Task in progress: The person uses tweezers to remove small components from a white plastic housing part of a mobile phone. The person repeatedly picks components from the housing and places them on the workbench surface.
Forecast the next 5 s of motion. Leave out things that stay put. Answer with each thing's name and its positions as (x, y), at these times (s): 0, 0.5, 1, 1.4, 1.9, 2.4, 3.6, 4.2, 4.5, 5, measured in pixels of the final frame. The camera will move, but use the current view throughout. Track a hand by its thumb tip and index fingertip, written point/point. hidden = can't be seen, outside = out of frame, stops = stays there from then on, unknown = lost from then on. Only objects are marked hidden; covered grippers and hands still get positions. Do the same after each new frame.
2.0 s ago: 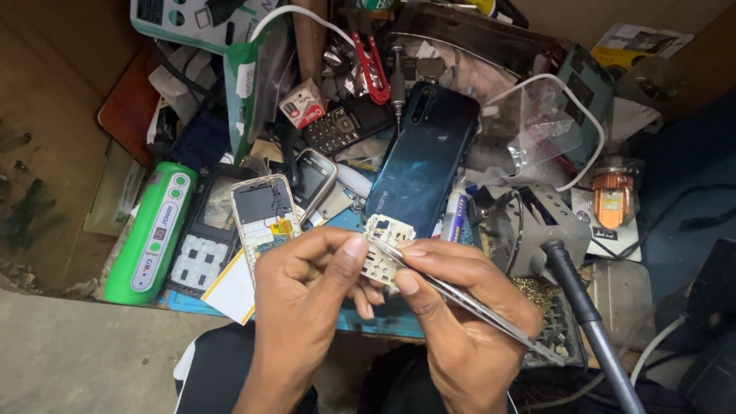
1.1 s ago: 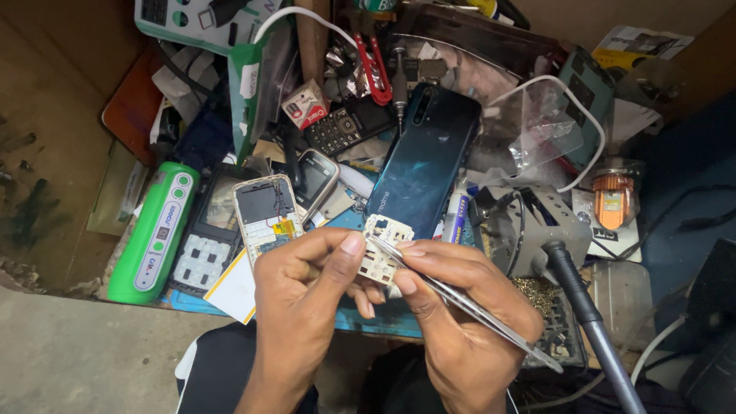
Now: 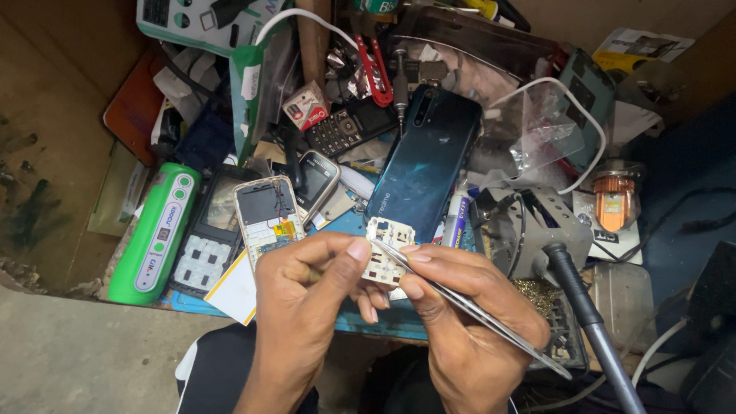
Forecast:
white plastic keypad housing: (388, 251) (388, 251) (388, 250) (389, 250) (392, 251) (391, 252) (390, 253) (400, 276) (399, 273) (407, 266)
metal tweezers: (471, 308) (472, 308) (473, 304) (474, 299) (476, 294) (471, 300) (473, 297) (491, 316) (483, 305) (487, 301)
left hand: (359, 246)/(383, 255) (364, 248)/(383, 258) (362, 247)/(384, 255) (365, 248)/(382, 246) (368, 247)/(385, 246) (367, 249)/(383, 247) (359, 243)/(385, 252) (380, 258)/(380, 275) (371, 252)/(362, 232) (392, 273)/(381, 261)
right hand: (406, 277)/(420, 262) (408, 277)/(422, 263) (412, 278)/(421, 262) (414, 278)/(426, 257) (421, 278)/(430, 258) (412, 281)/(422, 268) (417, 279)/(426, 264) (420, 269)/(440, 233) (411, 271)/(427, 247) (415, 267)/(426, 245)

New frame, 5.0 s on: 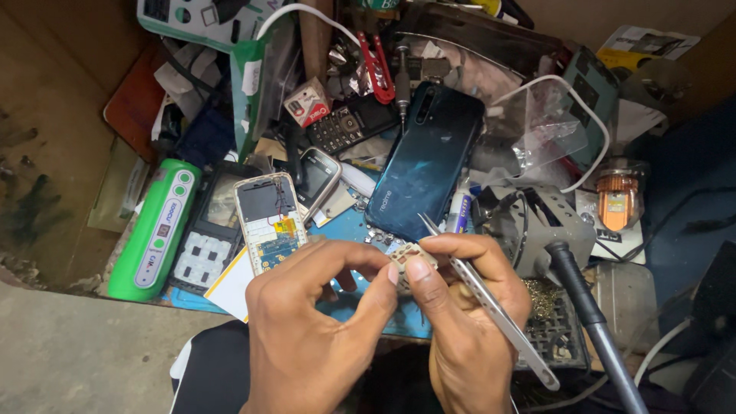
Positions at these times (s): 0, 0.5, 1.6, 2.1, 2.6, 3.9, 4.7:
white plastic keypad housing: (407, 266) (407, 268) (402, 273) (403, 270) (399, 272) (399, 273) (395, 278)
metal tweezers: (488, 301) (478, 310) (475, 309) (474, 309) (473, 311) (470, 311) (460, 311)
right hand: (415, 267)/(426, 245) (410, 267)/(425, 249) (407, 267)/(422, 254) (409, 269)/(424, 254) (405, 267)/(418, 257) (408, 267)/(420, 257) (402, 271)/(412, 260)

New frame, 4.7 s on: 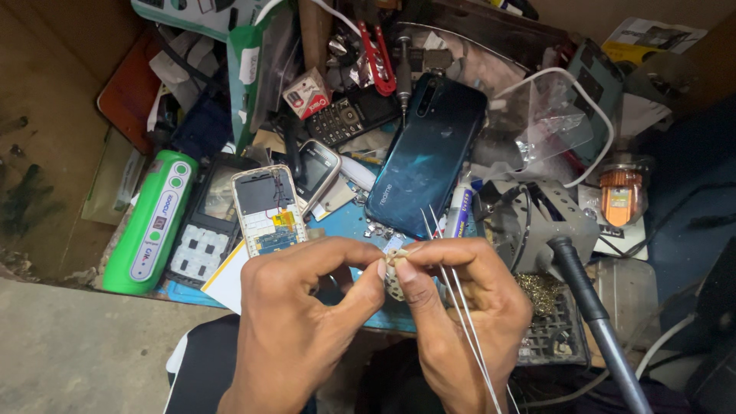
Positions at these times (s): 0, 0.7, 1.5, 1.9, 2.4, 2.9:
left hand: (381, 270)/(374, 255) (377, 270)/(376, 261) (386, 269)/(371, 260) (381, 273)/(375, 256) (378, 276)/(369, 263) (377, 280)/(371, 273)

